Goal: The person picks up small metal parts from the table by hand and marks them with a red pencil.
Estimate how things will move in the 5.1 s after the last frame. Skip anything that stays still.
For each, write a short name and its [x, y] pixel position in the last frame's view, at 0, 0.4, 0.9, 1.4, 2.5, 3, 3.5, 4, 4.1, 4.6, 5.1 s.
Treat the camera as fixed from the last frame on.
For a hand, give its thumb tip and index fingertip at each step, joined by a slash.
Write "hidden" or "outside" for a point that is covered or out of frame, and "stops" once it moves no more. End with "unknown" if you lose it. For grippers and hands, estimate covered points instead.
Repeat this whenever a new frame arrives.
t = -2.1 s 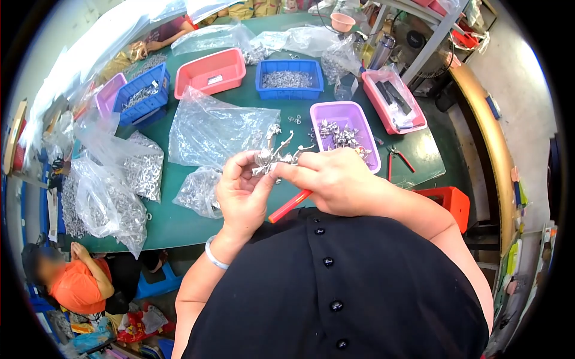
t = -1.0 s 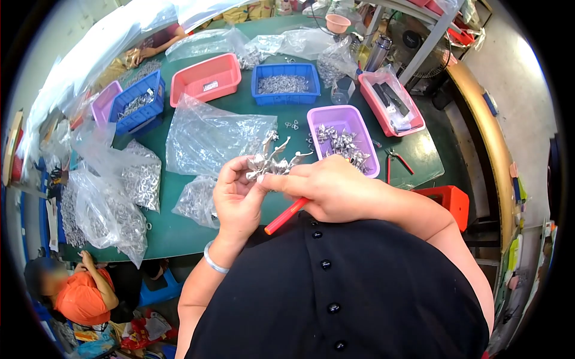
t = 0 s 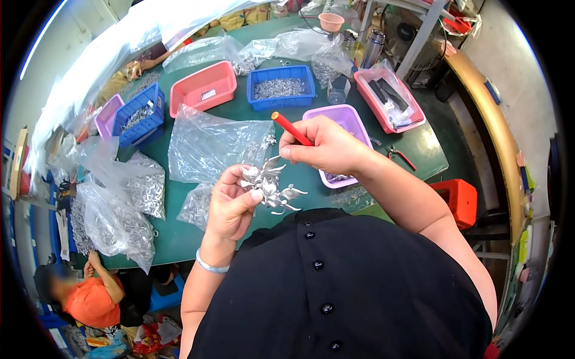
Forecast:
red pencil: [293, 130] [291, 146] [294, 160] [301, 177] [312, 148] [319, 145] [321, 144] [319, 150] [319, 153] [320, 162] [323, 165]
bunch of small silver metal parts: [270, 186] [262, 196] [265, 201] [269, 202] [292, 189] [300, 187] [302, 188] [305, 190] [305, 191] [307, 192] [313, 192]
left hand: [260, 194]/[250, 168] [255, 198]/[250, 170] [257, 203]/[252, 176] [260, 206]/[254, 183] [283, 187]/[282, 164] [290, 186]/[287, 163] [292, 188]/[291, 165] [295, 189]/[294, 166] [296, 190]/[295, 167] [297, 191]/[296, 168] [302, 189]/[301, 166]
right hand: [283, 154]/[284, 155] [283, 168]/[283, 168] [287, 180]/[286, 177] [291, 191]/[295, 183] [310, 164]/[310, 163] [317, 163]/[315, 161] [320, 165]/[317, 165] [318, 172]/[319, 166] [318, 173]/[320, 166] [322, 175]/[322, 166] [329, 173]/[323, 166]

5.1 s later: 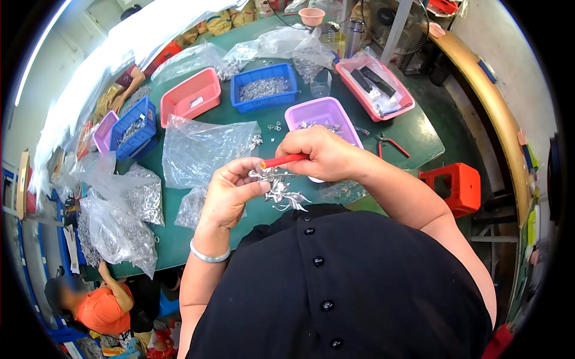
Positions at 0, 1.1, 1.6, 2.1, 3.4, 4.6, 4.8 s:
red pencil: [284, 160] [299, 149] [304, 136] [303, 133] [340, 106] [321, 141] [319, 141]
bunch of small silver metal parts: [279, 188] [278, 169] [281, 168] [279, 167] [279, 170] [288, 157] [285, 156]
left hand: [266, 186]/[264, 163] [262, 178]/[270, 167] [265, 181]/[274, 174] [266, 183]/[275, 176] [264, 173]/[239, 139] [260, 160]/[246, 131] [259, 160]/[245, 131]
right hand: [291, 168]/[284, 161] [295, 163]/[287, 151] [297, 160]/[287, 153] [295, 158]/[286, 154] [334, 127]/[329, 123] [312, 165]/[302, 147] [310, 163]/[300, 147]

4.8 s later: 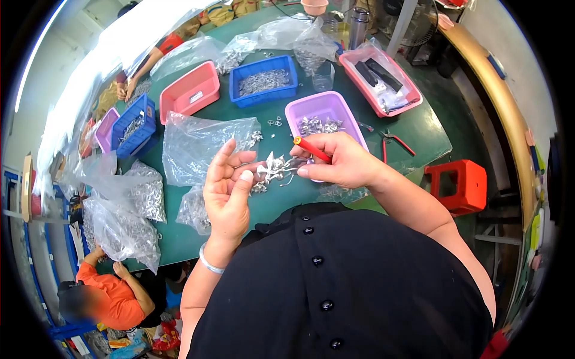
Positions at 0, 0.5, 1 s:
red pencil: [313, 150] [309, 147] [301, 144]
left hand: [247, 173]/[233, 142] [251, 174]/[239, 144] [257, 172]/[260, 158]
right hand: [302, 175]/[293, 156] [300, 171]/[291, 157] [291, 169]/[286, 158]

